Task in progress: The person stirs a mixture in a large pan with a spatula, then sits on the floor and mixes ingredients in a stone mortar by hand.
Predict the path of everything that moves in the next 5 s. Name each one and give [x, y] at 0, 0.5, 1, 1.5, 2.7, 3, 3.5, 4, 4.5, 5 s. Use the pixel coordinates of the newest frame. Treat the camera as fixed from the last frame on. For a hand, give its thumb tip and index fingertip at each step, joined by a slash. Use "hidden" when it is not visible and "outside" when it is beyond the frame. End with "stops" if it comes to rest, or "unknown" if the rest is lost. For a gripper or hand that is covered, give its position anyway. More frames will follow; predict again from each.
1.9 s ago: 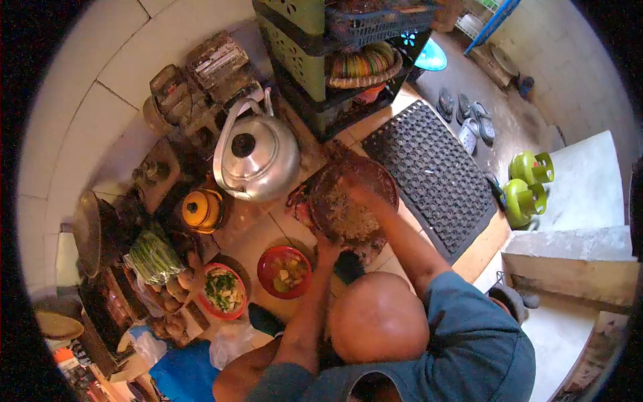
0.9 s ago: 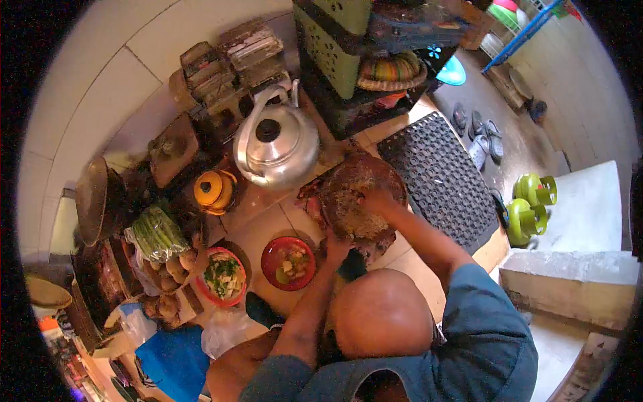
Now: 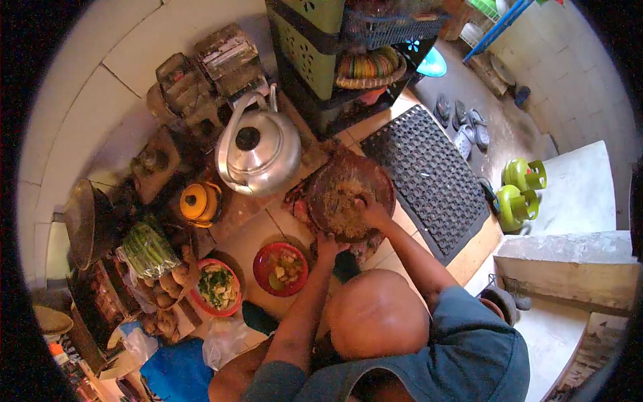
dark stone pestle: [361, 204] [358, 203] [358, 195] [356, 194] [344, 187] [352, 177] [358, 166] [354, 168] [379, 200] [373, 184]
left hand: [341, 236]/[330, 225] [322, 219]/[311, 207] [317, 228]/[312, 207] [316, 205]/[310, 202] [314, 213]/[312, 202] [317, 203]/[310, 196] [316, 210]/[311, 204] [316, 200]/[308, 194] [319, 207]/[312, 199] [321, 212]/[315, 201]
right hand: [356, 201]/[362, 187] [358, 212]/[357, 197] [357, 207]/[352, 193] [353, 195]/[352, 184] [342, 188]/[340, 172] [350, 176]/[348, 165] [354, 175]/[346, 158] [352, 178]/[349, 164] [369, 199]/[367, 186] [367, 189]/[366, 175]

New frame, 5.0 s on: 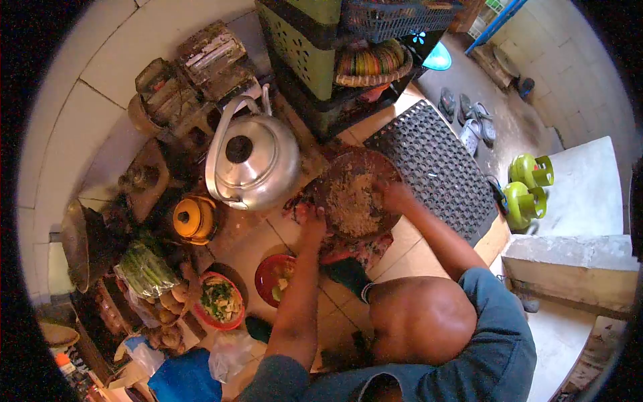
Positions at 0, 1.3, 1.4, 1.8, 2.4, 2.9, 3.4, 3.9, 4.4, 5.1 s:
dark stone pestle: [379, 189] [360, 199] [361, 183] [365, 195] [362, 189] [364, 192] [347, 206] [359, 205] [362, 206] [366, 188]
right hand: [373, 194]/[371, 179] [359, 208]/[352, 194] [357, 184]/[351, 176] [360, 201]/[359, 188] [357, 195]/[355, 177] [356, 197]/[350, 179] [343, 209]/[342, 189] [355, 206]/[356, 185] [356, 212]/[355, 195] [366, 197]/[361, 183]

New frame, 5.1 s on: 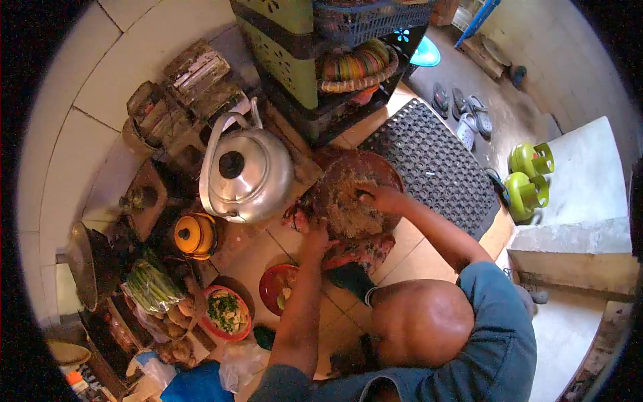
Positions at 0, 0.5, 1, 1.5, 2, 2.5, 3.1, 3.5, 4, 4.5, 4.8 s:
dark stone pestle: [363, 192] [359, 203] [350, 199] [357, 179] [356, 173] [364, 177] [360, 211] [340, 201] [351, 222] [358, 211] [356, 181]
left hand: [330, 234]/[322, 217] [325, 230]/[321, 223] [324, 228]/[323, 221] [332, 228]/[321, 221] [340, 231]/[321, 222] [339, 230]/[324, 226] [344, 235]/[325, 229] [342, 233]/[325, 225] [342, 240]/[327, 231] [345, 238]/[330, 226] [343, 237]/[329, 223]
right hand: [363, 201]/[357, 187] [361, 214]/[357, 201] [347, 208]/[342, 192] [352, 185]/[347, 176] [352, 182]/[347, 168] [356, 189]/[354, 175] [353, 216]/[352, 196] [342, 204]/[338, 185] [353, 226]/[348, 211] [353, 220]/[349, 199] [349, 195]/[344, 178]

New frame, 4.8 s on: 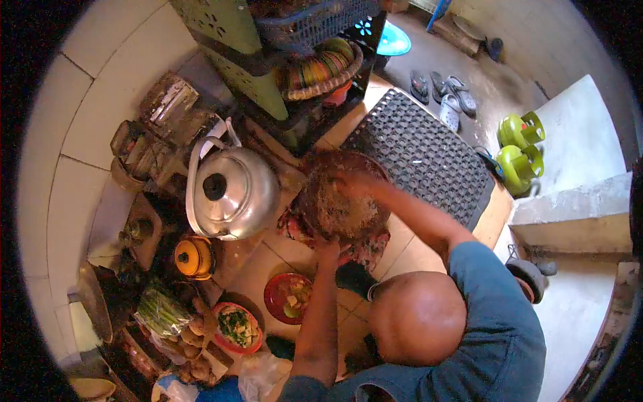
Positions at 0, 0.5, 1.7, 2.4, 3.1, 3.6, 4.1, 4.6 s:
dark stone pestle: [341, 182] [362, 181] [348, 196] [364, 196] [356, 199] [345, 195] [349, 179] [349, 178]
left hand: [338, 239]/[323, 227] [339, 240]/[338, 231] [340, 237]/[336, 233] [311, 221]/[299, 214] [315, 220]/[307, 211] [311, 212]/[301, 207] stops
right hand: [336, 197]/[330, 181] [358, 193]/[354, 179] [343, 210]/[341, 194] [363, 200]/[354, 194] [355, 209]/[351, 198] [343, 198]/[339, 186] [345, 187]/[334, 176] [346, 183]/[345, 176]

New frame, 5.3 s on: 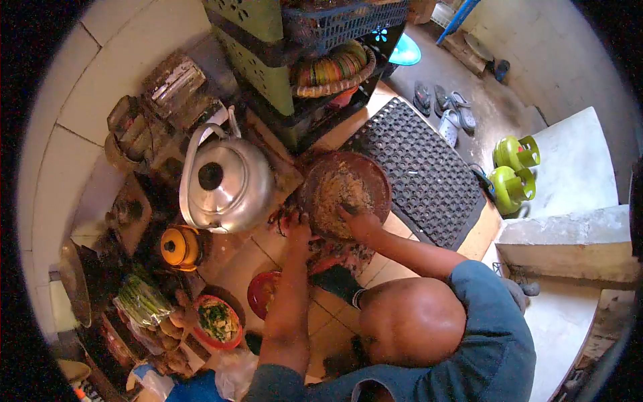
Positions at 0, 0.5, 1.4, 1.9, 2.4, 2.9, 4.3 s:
dark stone pestle: [348, 210] [347, 207] [345, 198] [345, 193] [347, 185] [354, 183] [341, 174]
left hand: [310, 222]/[301, 211] [310, 211]/[299, 206] [306, 217]/[299, 210] [308, 219]/[303, 214] [302, 209]/[302, 208] [313, 221]/[303, 212] [328, 238]/[318, 227]
right hand: [345, 214]/[341, 198] [341, 204]/[340, 186] [342, 209]/[341, 196] [344, 193]/[340, 182] [347, 190]/[346, 180] [348, 182]/[346, 177] [336, 186]/[331, 176]

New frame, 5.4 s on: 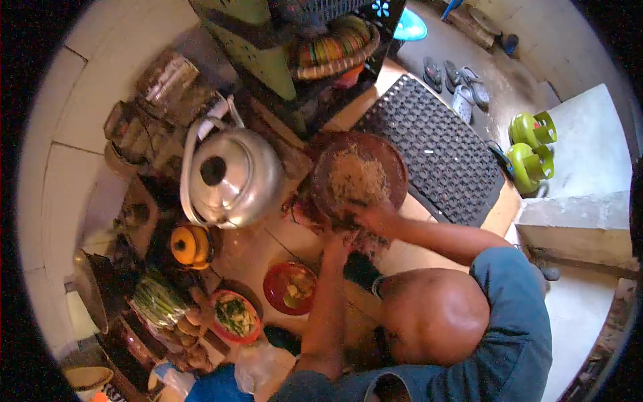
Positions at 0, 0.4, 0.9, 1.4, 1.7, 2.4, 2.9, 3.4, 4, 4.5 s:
dark stone pestle: [355, 206] [350, 190] [338, 205] [353, 199] [347, 156] [367, 197] [362, 193] [362, 193] [364, 182] [363, 192]
right hand: [353, 212]/[344, 194] [349, 192]/[341, 171] [341, 201]/[334, 184] [350, 205]/[345, 186] [343, 167]/[339, 154] [359, 205]/[355, 184] [360, 194]/[356, 178] [355, 195]/[351, 175] [363, 191]/[358, 175] [363, 206]/[354, 190]

